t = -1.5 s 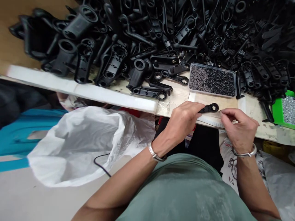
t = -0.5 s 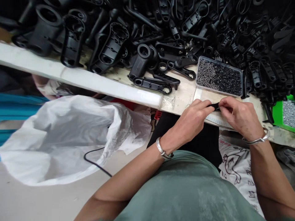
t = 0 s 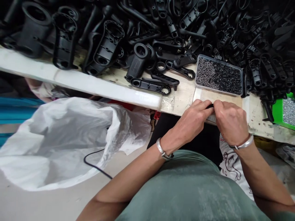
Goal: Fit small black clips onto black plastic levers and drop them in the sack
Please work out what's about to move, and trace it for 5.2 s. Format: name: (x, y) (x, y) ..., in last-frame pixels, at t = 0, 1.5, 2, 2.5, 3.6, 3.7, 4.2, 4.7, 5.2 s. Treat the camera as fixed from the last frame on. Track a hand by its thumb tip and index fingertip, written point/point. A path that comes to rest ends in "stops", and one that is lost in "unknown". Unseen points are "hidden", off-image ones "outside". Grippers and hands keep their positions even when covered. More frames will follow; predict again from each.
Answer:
black plastic lever: (211, 107) (239, 118) (260, 110) stops
black plastic lever: (165, 79) (165, 79) (166, 80) (183, 81) (214, 106) (214, 106) (215, 106) (211, 104) (211, 104)
left hand: (206, 113)/(213, 114) (227, 134)/(233, 129) (159, 86)/(162, 82) (180, 87)/(192, 84) (207, 110)/(214, 109) (208, 110)/(213, 109) (207, 110)/(215, 108) (207, 96)/(208, 98) (202, 74)/(202, 85)
right hand: (222, 108)/(215, 110) (248, 118)/(243, 109) unknown

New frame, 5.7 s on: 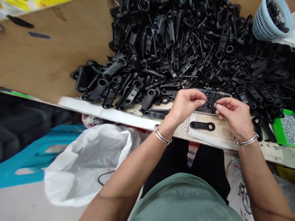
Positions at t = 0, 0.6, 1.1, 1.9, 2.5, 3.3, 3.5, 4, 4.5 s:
small black clip: (215, 105) (209, 114) (210, 116) (216, 129) (216, 128) hidden hidden hidden hidden
left hand: (206, 102)/(206, 100) (212, 117)/(205, 112) (212, 121)/(206, 117) (199, 130)/(204, 126) (198, 131)/(205, 128) (199, 131)/(205, 129) (199, 131)/(205, 128) (199, 132)/(206, 131) (200, 133)/(207, 132)
right hand: (214, 105)/(216, 103) (209, 116)/(211, 114) (212, 120)/(210, 119) (217, 131)/(215, 132) (217, 130)/(216, 131) (211, 130)/(209, 132) (213, 129)/(210, 131) (214, 129)/(213, 132) (214, 129)/(213, 133)

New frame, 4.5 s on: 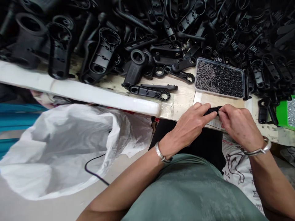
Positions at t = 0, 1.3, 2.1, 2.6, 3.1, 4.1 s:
black plastic lever: (213, 111) (218, 116) (235, 118) (256, 108) (257, 109) (259, 111)
black plastic lever: (162, 87) (162, 87) (162, 87) (162, 87) (165, 88) (206, 103)
left hand: (208, 116)/(214, 115) (208, 122)/(219, 119) (225, 137)/(233, 128) (156, 94)/(156, 93) (159, 90)/(161, 96) (196, 109)/(201, 107)
right hand: (222, 112)/(220, 117) (232, 117)/(230, 109) (237, 120)/(235, 102) (261, 106)/(259, 95) (247, 112)/(247, 103) (222, 118)/(216, 114)

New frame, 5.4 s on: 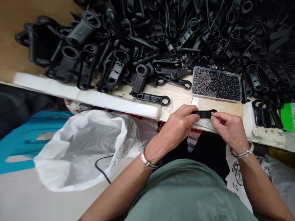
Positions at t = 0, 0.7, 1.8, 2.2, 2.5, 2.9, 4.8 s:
left hand: (195, 116)/(199, 121) (195, 116)/(199, 121) (203, 119)/(205, 120) (197, 85)/(196, 94) (201, 83)/(201, 91) (199, 81)/(202, 88) (203, 104)/(203, 90)
right hand: (213, 117)/(208, 118) (217, 122)/(214, 127) (222, 117)/(217, 118) (213, 90)/(210, 89) (219, 86)/(214, 88) (231, 90)/(229, 90) unknown

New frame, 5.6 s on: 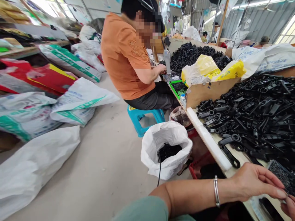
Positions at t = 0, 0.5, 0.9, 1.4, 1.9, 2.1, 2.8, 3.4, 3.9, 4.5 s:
black plastic lever: (270, 209) (270, 209) (270, 209) (270, 209) (270, 209) (280, 220) outside outside outside outside
small black clip: (284, 200) outside (290, 205) outside outside outside outside hidden hidden hidden
left hand: (294, 206)/(283, 188) outside/(288, 194) outside/(287, 197) outside/(291, 205) (289, 217)/(294, 210) (269, 211)/(280, 215) (269, 214)/(281, 220) (270, 217)/outside (270, 219)/outside (274, 217)/outside

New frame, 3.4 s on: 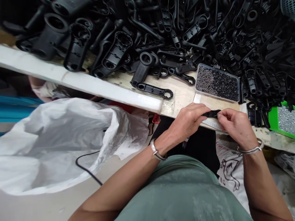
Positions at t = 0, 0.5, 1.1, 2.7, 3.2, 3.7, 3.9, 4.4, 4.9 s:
black plastic lever: (210, 114) (211, 114) (214, 110) (254, 115) stops
black plastic lever: (155, 90) (155, 90) (155, 90) (155, 90) (159, 93) (169, 91) (184, 96) (201, 107) (204, 108)
left hand: (205, 116)/(211, 113) (205, 117)/(211, 114) (206, 115)/(210, 116) (155, 92)/(157, 88) (155, 92)/(158, 97) (169, 87)/(174, 91) (180, 92)/(186, 96) (197, 103)/(201, 110) (201, 104)/(206, 108)
right hand: (220, 116)/(218, 122) (220, 116)/(218, 120) (228, 113)/(231, 108) (275, 116)/(270, 110) unknown

